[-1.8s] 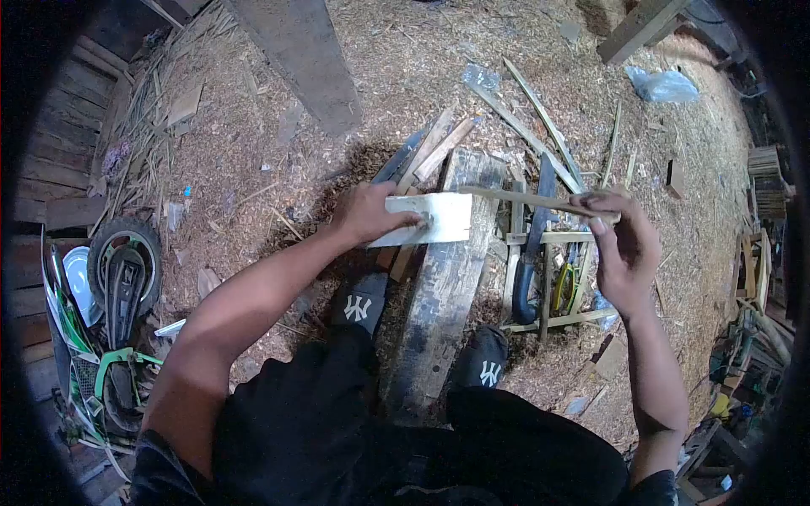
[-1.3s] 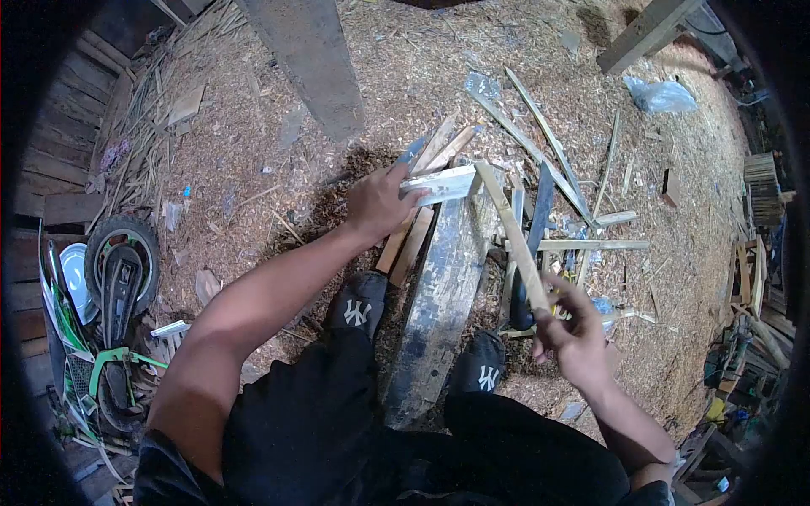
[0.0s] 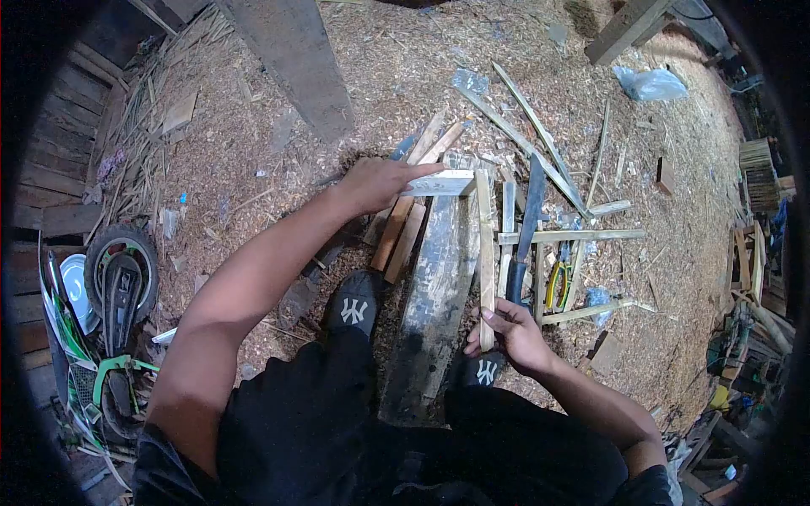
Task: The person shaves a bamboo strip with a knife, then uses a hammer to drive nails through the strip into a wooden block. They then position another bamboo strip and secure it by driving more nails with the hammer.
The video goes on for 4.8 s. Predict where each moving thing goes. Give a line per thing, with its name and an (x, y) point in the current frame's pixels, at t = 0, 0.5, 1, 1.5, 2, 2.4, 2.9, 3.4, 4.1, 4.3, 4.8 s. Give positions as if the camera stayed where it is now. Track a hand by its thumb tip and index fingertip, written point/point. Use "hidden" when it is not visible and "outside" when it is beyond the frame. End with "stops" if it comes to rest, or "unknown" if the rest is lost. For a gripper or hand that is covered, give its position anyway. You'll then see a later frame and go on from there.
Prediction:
flat bamboo strip: (486, 257) (488, 257) (485, 252) (491, 250) (488, 250) (482, 255) (481, 256) (484, 258) (475, 263) stops
hammer with wooden handle: (540, 273) (540, 273) (540, 273) (540, 273) (540, 273) (599, 280) (640, 271) (647, 272) (557, 204) (544, 198) (550, 206)
left hand: (395, 186)/(442, 167) (392, 187)/(447, 172) (400, 187)/(447, 167) (406, 191)/(444, 165) (401, 193)/(443, 165) (412, 191)/(450, 164) (414, 194)/(450, 166) (408, 190)/(453, 167) (399, 184)/(422, 166) (401, 185)/(413, 174) (404, 184)/(416, 172)
right hand: (487, 309)/(476, 315) (495, 297)/(486, 309) (487, 292)/(481, 299) (496, 284)/(493, 294) (530, 273)/(528, 279) (545, 282)/(552, 285) (579, 278)/(584, 275) (639, 295)/(645, 298) (547, 247)/(547, 250) stops

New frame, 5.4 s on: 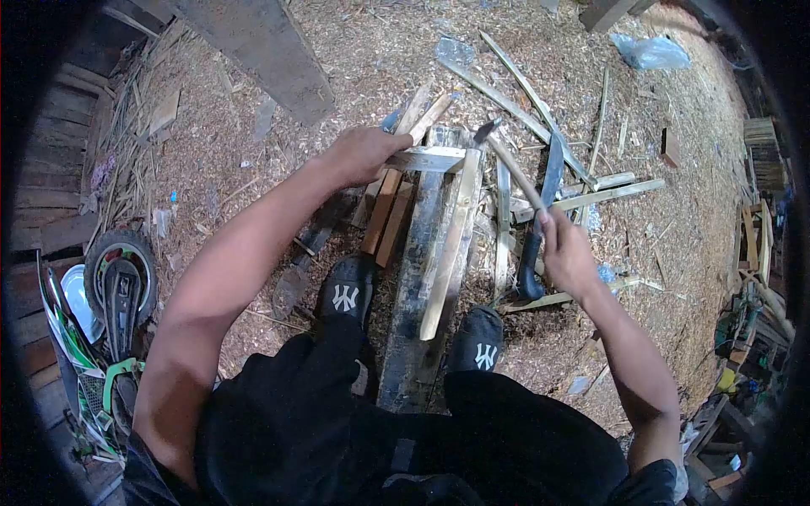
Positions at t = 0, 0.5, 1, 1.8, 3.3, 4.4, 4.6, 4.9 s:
white wooden block: (421, 159) (417, 159) (418, 159) (418, 161) (432, 194) stops
flat bamboo strip: (453, 243) (446, 240) (442, 239) (462, 234) (559, 105) (546, 96) (548, 97) (542, 87)
hammer with wooden handle: (520, 180) (563, 164) (579, 153) (548, 184) hidden (573, 198) stops
left hand: (393, 160)/(402, 146) (381, 161)/(404, 145) (389, 165)/(401, 148) (397, 166)/(412, 142) (434, 179)/(426, 178) stops
right hand: (547, 216)/(549, 223) (568, 210)/(564, 216) (578, 202)/(574, 208) (534, 203)/(538, 176) (515, 146)/(509, 152) (500, 158)/(509, 179) (499, 159)/(507, 180) (494, 166)/(497, 182)

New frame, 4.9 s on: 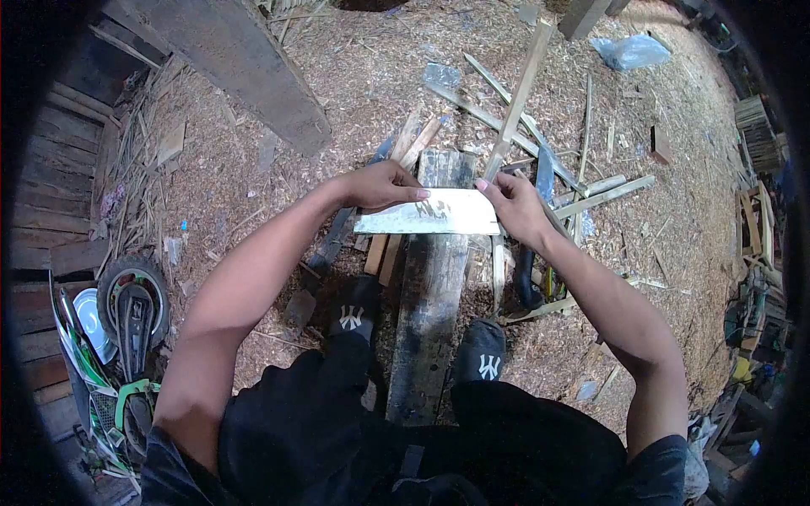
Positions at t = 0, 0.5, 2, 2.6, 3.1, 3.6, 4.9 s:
white wooden block: (428, 213) (422, 205) (433, 176) (434, 177) (432, 189) (426, 210) (425, 210)
flat bamboo strip: (518, 102) (498, 96) (518, 87) (520, 89) (547, 226) (495, 289) (497, 285)
hammer with wooden handle: (547, 209) (547, 209) (547, 209) (547, 209) (547, 209) (547, 209) (512, 215)
left hand: (426, 198)/(417, 200) (418, 193)/(409, 203) (382, 157)/(396, 152) (384, 157)/(399, 153) (394, 172)/(400, 151) (401, 212)/(419, 190) (405, 218)/(436, 194)
right hand: (480, 183)/(484, 197) (478, 206)/(469, 189) (484, 191)/(487, 168) (488, 195)/(497, 170) (483, 198)/(488, 169) (464, 217)/(472, 210) (549, 244)/(553, 257)

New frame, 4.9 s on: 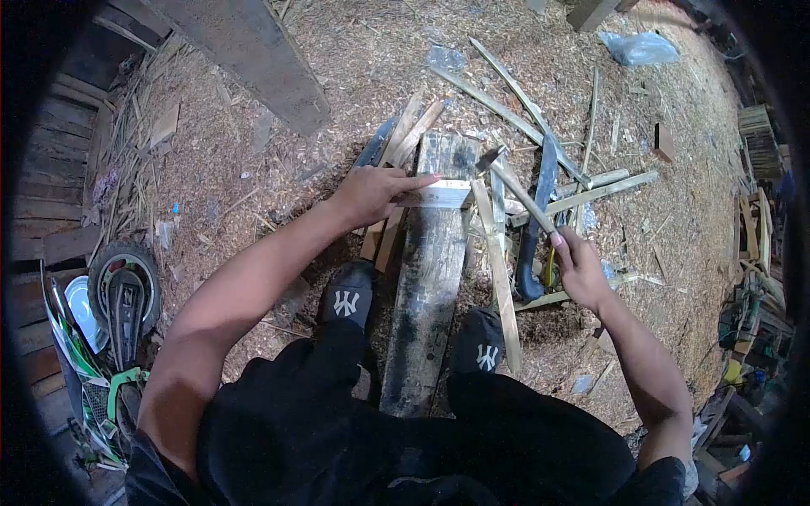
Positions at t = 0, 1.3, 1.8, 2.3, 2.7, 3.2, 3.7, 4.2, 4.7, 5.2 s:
white wooden block: (427, 194) (430, 192) (432, 192) (433, 191) (434, 192) (434, 192) (436, 194) (436, 192) (438, 208) (435, 219)
flat bamboo strip: (499, 275) (500, 272) (501, 273) (502, 274) (503, 274) (504, 274) (505, 277) (509, 271) (507, 95) (519, 108)
hammer with wooden handle: (526, 202) (572, 184) (542, 197) (570, 188) (537, 203) (541, 210) (555, 193) (562, 190) (559, 220) (562, 250)
left hand: (405, 202)/(439, 178) (409, 203)/(444, 177) (402, 199)/(442, 177) (411, 201)/(445, 176) (413, 201)/(444, 179) (406, 200)/(447, 178) (409, 201)/(448, 180) (416, 199)/(445, 177) (439, 192)/(435, 189) (443, 204)/(438, 206)
right hand: (555, 235)/(557, 248) (580, 227)/(576, 240) (568, 228)/(570, 241) (572, 226)/(570, 234) (563, 231)/(569, 238) (563, 234)/(569, 251) (574, 221)/(572, 236) (571, 225)/(569, 245) (541, 201)/(537, 187) (498, 189)/(496, 191)

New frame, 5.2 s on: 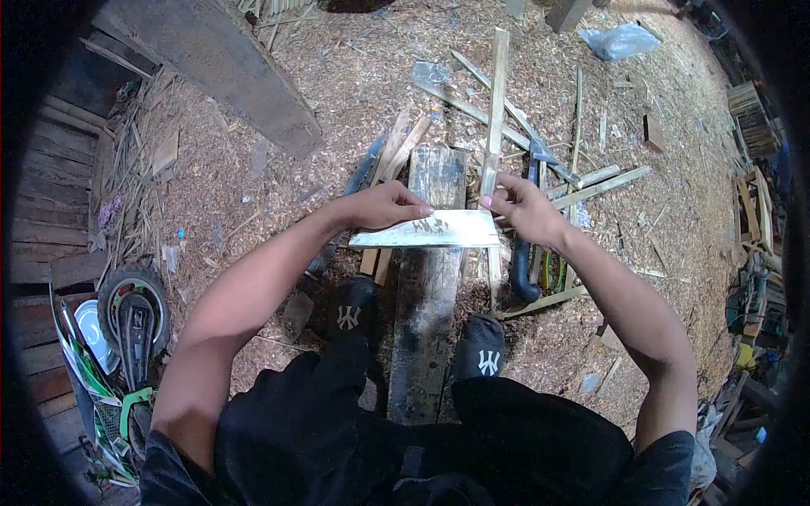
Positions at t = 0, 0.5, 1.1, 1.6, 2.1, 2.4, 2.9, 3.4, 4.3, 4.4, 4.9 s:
white wooden block: (425, 230) (426, 230) (426, 231) (388, 258) (348, 234) (354, 231) (405, 217) (405, 212) (394, 189) stops
flat bamboo strip: (496, 116) (502, 116) (503, 116) (486, 176) (453, 196) (457, 181) (504, 153) (512, 150) (501, 229) (490, 243) (497, 227)
left hand: (431, 215)/(428, 218) (434, 212)/(430, 219) (434, 213)/(429, 221) (391, 243)/(390, 239) (327, 191)/(336, 191) (325, 198)/(339, 186) (366, 188)/(375, 178) (364, 183)/(374, 173) (356, 193)/(363, 171) (359, 203)/(368, 179) (366, 200)/(372, 180)
right hand: (482, 196)/(481, 199) (484, 201)/(488, 203) (482, 202)/(489, 209) (478, 168)/(476, 180) (450, 180)/(450, 199) (456, 162)/(455, 182) (505, 132)/(497, 148) (515, 133)/(507, 147) (498, 199)/(481, 187) (491, 214)/(479, 193) (490, 200)/(470, 212)

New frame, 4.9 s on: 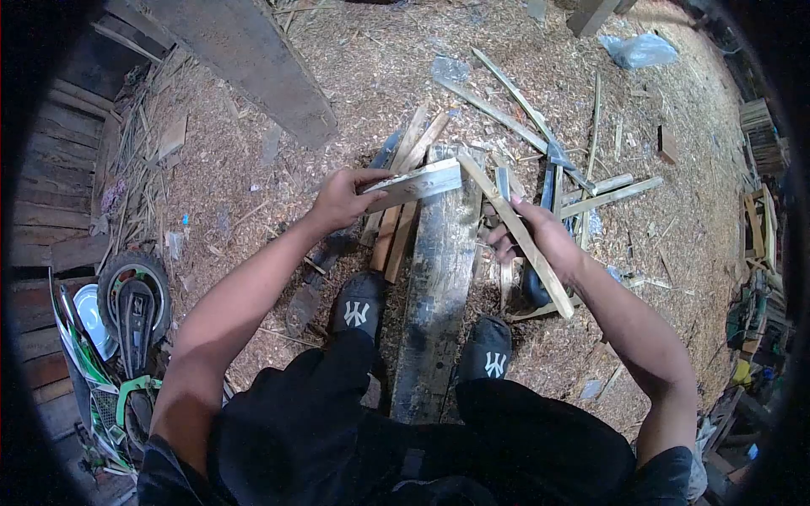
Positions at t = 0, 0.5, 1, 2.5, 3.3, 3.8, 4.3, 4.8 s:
white wooden block: (409, 186) (415, 186) (413, 185) (382, 214) (386, 215) (379, 225) (390, 211) (395, 209)
flat bamboo strip: (516, 231) (512, 241) (515, 235) (475, 226) (475, 228) (478, 229) stops
thin greenish bamboo strip: (563, 305) (563, 305) (563, 305) (563, 305) (563, 305) (563, 305) (574, 300) (576, 293)
left hand: (383, 195)/(389, 175) (390, 196)/(396, 178) (389, 194)/(394, 178) (375, 234)/(375, 212) (386, 228)/(383, 206) (397, 189)/(396, 166) (420, 180)/(423, 157) (415, 180)/(418, 159)
right hand: (511, 204)/(489, 214) (504, 217)/(490, 229) (502, 212)/(491, 223) (479, 226)/(481, 235) (511, 233)/(510, 233) (609, 238)/(606, 235) (619, 300)/(621, 295) (614, 290)/(615, 282)

